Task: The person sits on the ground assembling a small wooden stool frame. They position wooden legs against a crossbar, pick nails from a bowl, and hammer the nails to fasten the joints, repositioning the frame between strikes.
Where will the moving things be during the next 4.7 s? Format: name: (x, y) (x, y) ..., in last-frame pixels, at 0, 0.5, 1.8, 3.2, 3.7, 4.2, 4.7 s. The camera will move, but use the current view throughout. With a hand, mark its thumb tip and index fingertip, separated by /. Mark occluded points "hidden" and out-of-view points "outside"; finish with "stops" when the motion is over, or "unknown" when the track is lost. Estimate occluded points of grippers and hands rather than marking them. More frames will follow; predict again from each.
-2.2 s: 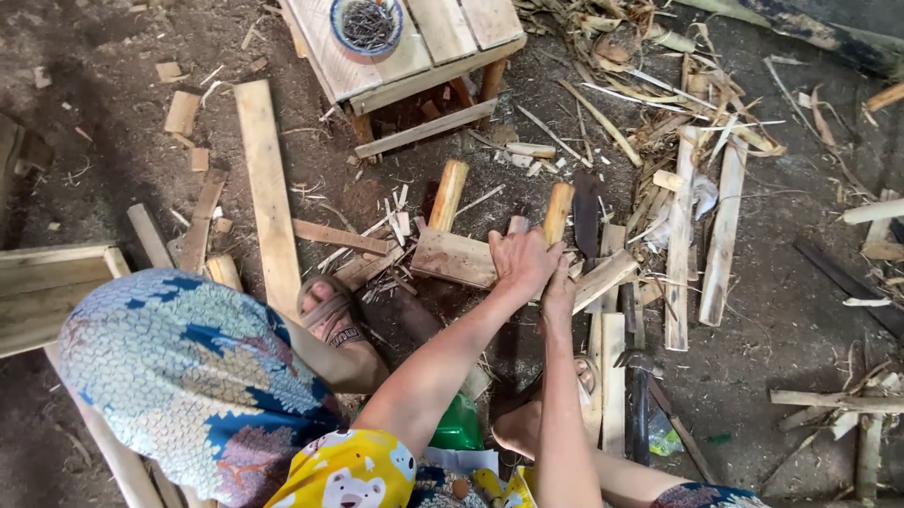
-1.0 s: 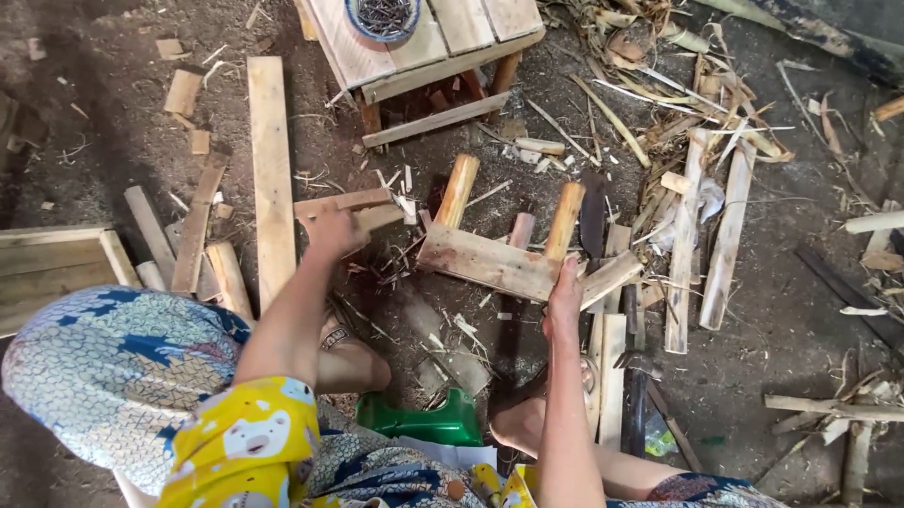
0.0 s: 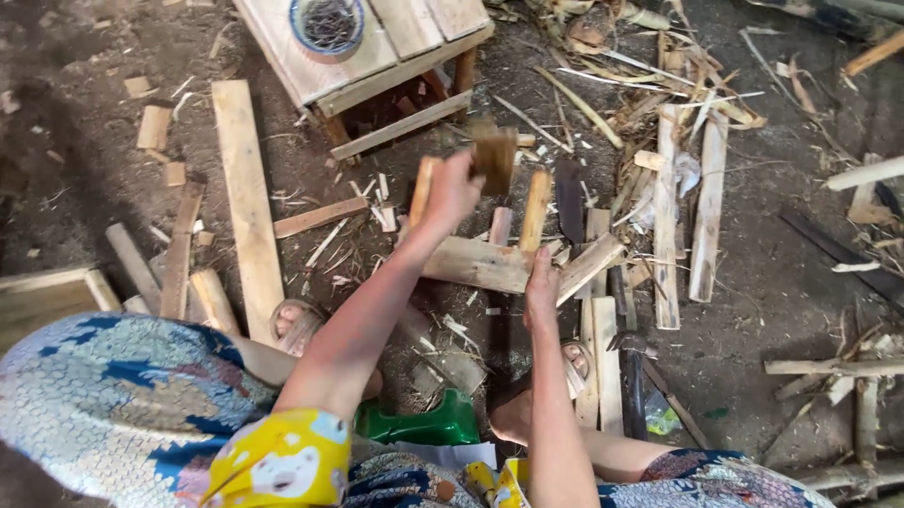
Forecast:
short brown wooden board: (493, 162) (503, 206) (506, 204) (509, 196) (508, 205) (504, 203) (502, 199)
left hand: (487, 181)/(488, 169) (495, 220)/(488, 205) (492, 217)/(499, 209) (490, 209)/(493, 209) (498, 214)/(500, 217) (488, 214)/(493, 197) (523, 236)/(525, 209)
right hand: (543, 247)/(526, 257) (537, 250)/(524, 261) (536, 262)/(518, 265) (539, 264)/(520, 266) (539, 258)/(518, 264) (535, 246)/(513, 262) (537, 238)/(526, 251)

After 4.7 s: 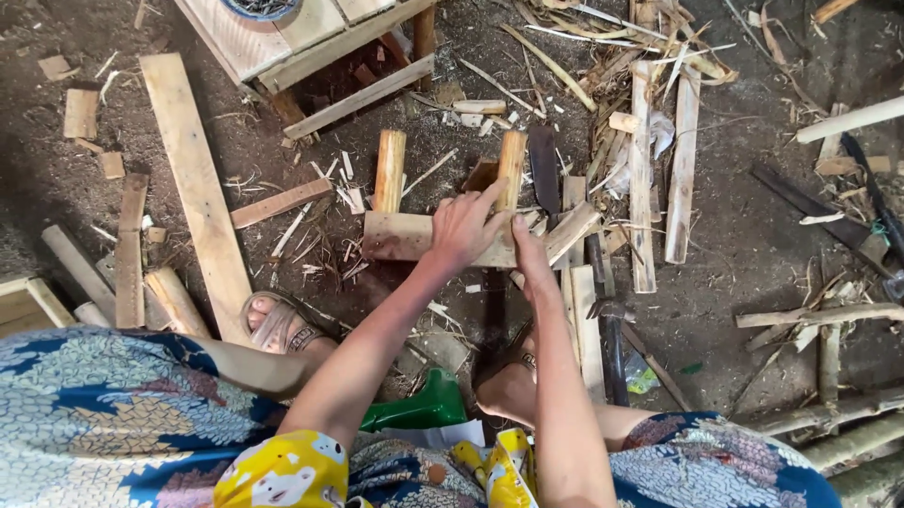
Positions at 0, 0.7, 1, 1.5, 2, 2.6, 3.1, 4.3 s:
left hand: (502, 213)/(503, 185) (502, 223)/(515, 205) (506, 222)/(513, 209) (507, 221)/(509, 213) (507, 219)/(512, 209) (505, 224)/(504, 217) (517, 216)/(511, 205) (506, 220)/(509, 213)
right hand: (517, 214)/(507, 228) (516, 209)/(514, 221) (521, 206)/(517, 218) (521, 206)/(518, 222) (523, 209)/(513, 218) (590, 191)/(573, 191) outside/(709, 495) (591, 383)/(592, 388)

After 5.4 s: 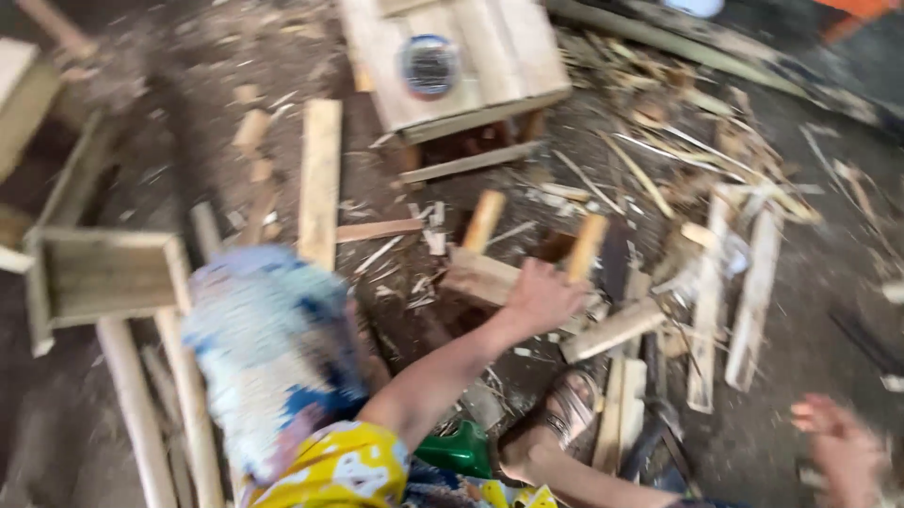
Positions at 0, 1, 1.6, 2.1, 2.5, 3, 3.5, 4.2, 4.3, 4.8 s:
wooden stool frame with round legs: (508, 279) (526, 282) (538, 298) (535, 308) (537, 316) (534, 315) stops
left hand: (576, 301)/(570, 293) (600, 309)/(593, 305) (594, 327)/(587, 323) (608, 325)/(614, 310) (606, 330)/(608, 320) (607, 324)/(600, 319) (597, 320)/(595, 312) (606, 319)/(602, 307) (608, 320)/(601, 310) (603, 312)/(594, 310)
right hand: (820, 410)/(807, 404) (594, 318)/(586, 314) (539, 106)/(537, 103) (479, 83)/(477, 65) (481, 73)/(471, 56) (477, 76)/(471, 66) (471, 99)/(463, 77) (468, 68)/(464, 64) (468, 65)/(461, 58) (477, 72)/(471, 68)

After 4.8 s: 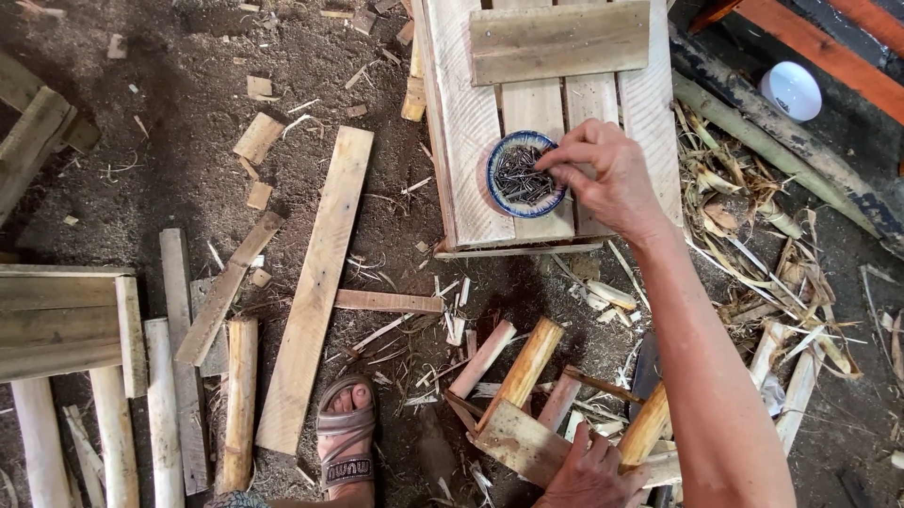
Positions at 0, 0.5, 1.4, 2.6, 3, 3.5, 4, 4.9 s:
wooden stool frame with round legs: (541, 443) (541, 442) (538, 441) (537, 414) (533, 412) (536, 413) (538, 418) (540, 420)
small metal nail: hidden hidden (536, 176) (689, 315) (680, 489) (626, 479) (631, 477) (635, 484)
left hand: (630, 474)/(620, 467) (628, 477)/(619, 466) (634, 483)/(620, 465) (624, 464)/(614, 450) (615, 444)/(625, 433) (612, 444)/(624, 430) (614, 447)/(627, 433) (616, 452)/(632, 437)
right hand: (547, 173)/(541, 171) (546, 167)/(547, 167) (540, 176)/(543, 173) (719, 319)/(721, 316) (714, 496)/(717, 498) (629, 489)/(634, 488) (641, 492)/(637, 489) (638, 498)/(631, 492)

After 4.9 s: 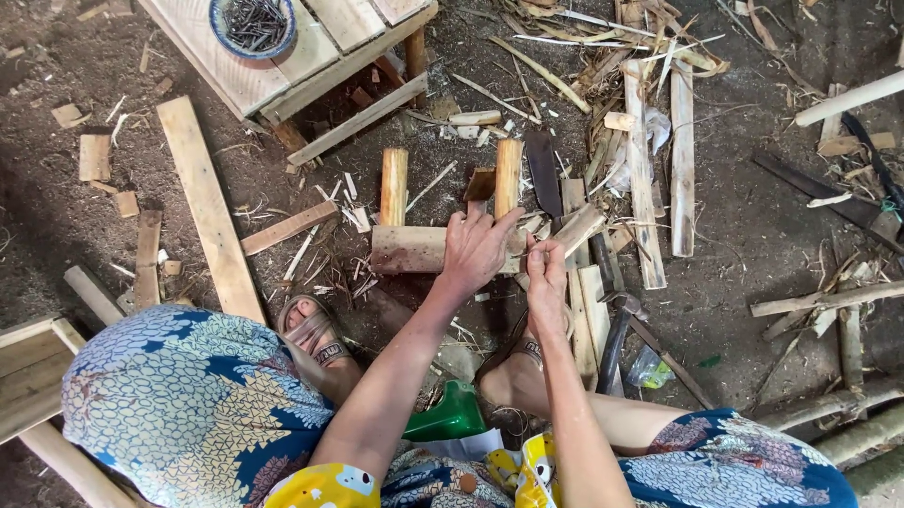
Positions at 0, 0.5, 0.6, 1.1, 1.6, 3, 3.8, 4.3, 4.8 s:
short brown wooden board: (480, 183) (480, 183) (480, 183) (480, 183) (480, 183) (482, 187) (479, 207) stops
left hand: (509, 229)/(521, 213) (509, 229)/(515, 210) (508, 229)/(512, 215) (508, 229)/(509, 220) (506, 230)/(512, 217) (505, 250)/(517, 228) (504, 249)/(519, 228) stops
right hand: (537, 249)/(533, 250) (523, 245)/(523, 244) (522, 247)/(521, 246) (533, 243)/(528, 242) (532, 239)/(527, 242) (494, 198)/(497, 175) (514, 231)/(510, 229) (497, 242)/(506, 240) (508, 240)/(506, 246)

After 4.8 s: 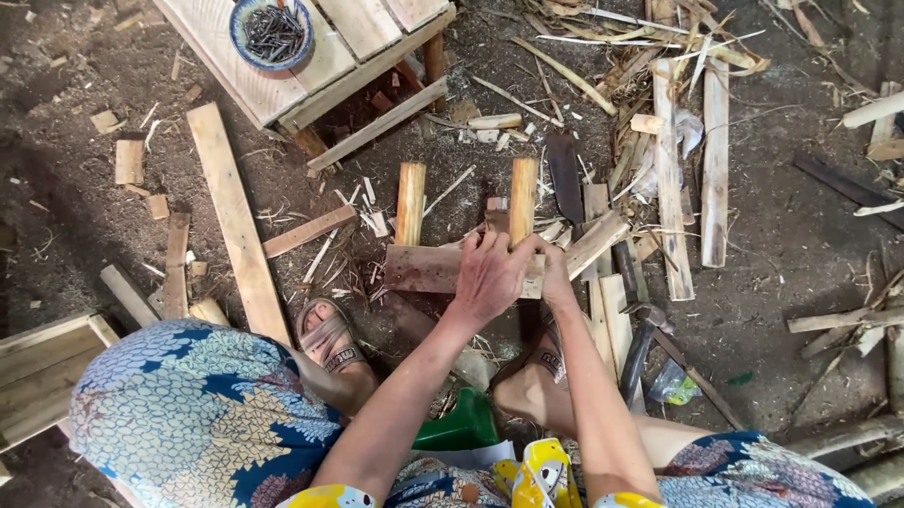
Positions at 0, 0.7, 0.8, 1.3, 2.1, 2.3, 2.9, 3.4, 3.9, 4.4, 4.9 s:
small metal nail: hidden hidden hidden hidden hidden (550, 252) (534, 271) (523, 267) (523, 267) (522, 263) (523, 259)
left hand: (522, 258)/(535, 238) (525, 250)/(531, 237) (524, 249)/(533, 235) (523, 246)/(531, 232) (529, 249)/(535, 238) (526, 248)/(529, 233) (522, 253)/(515, 253) (520, 269)/(516, 265) (526, 277)/(518, 268) (528, 269)/(514, 265) (526, 265)/(517, 263)
right hand: (524, 255)/(522, 260) (537, 241)/(528, 246) (540, 237)/(530, 241) (516, 256)/(521, 246) (539, 239)/(538, 225) (560, 245)/(562, 239) (540, 275)/(539, 268) (529, 272)/(526, 269) (526, 270)/(525, 269) (646, 296)/(667, 295) (634, 335)/(651, 343)

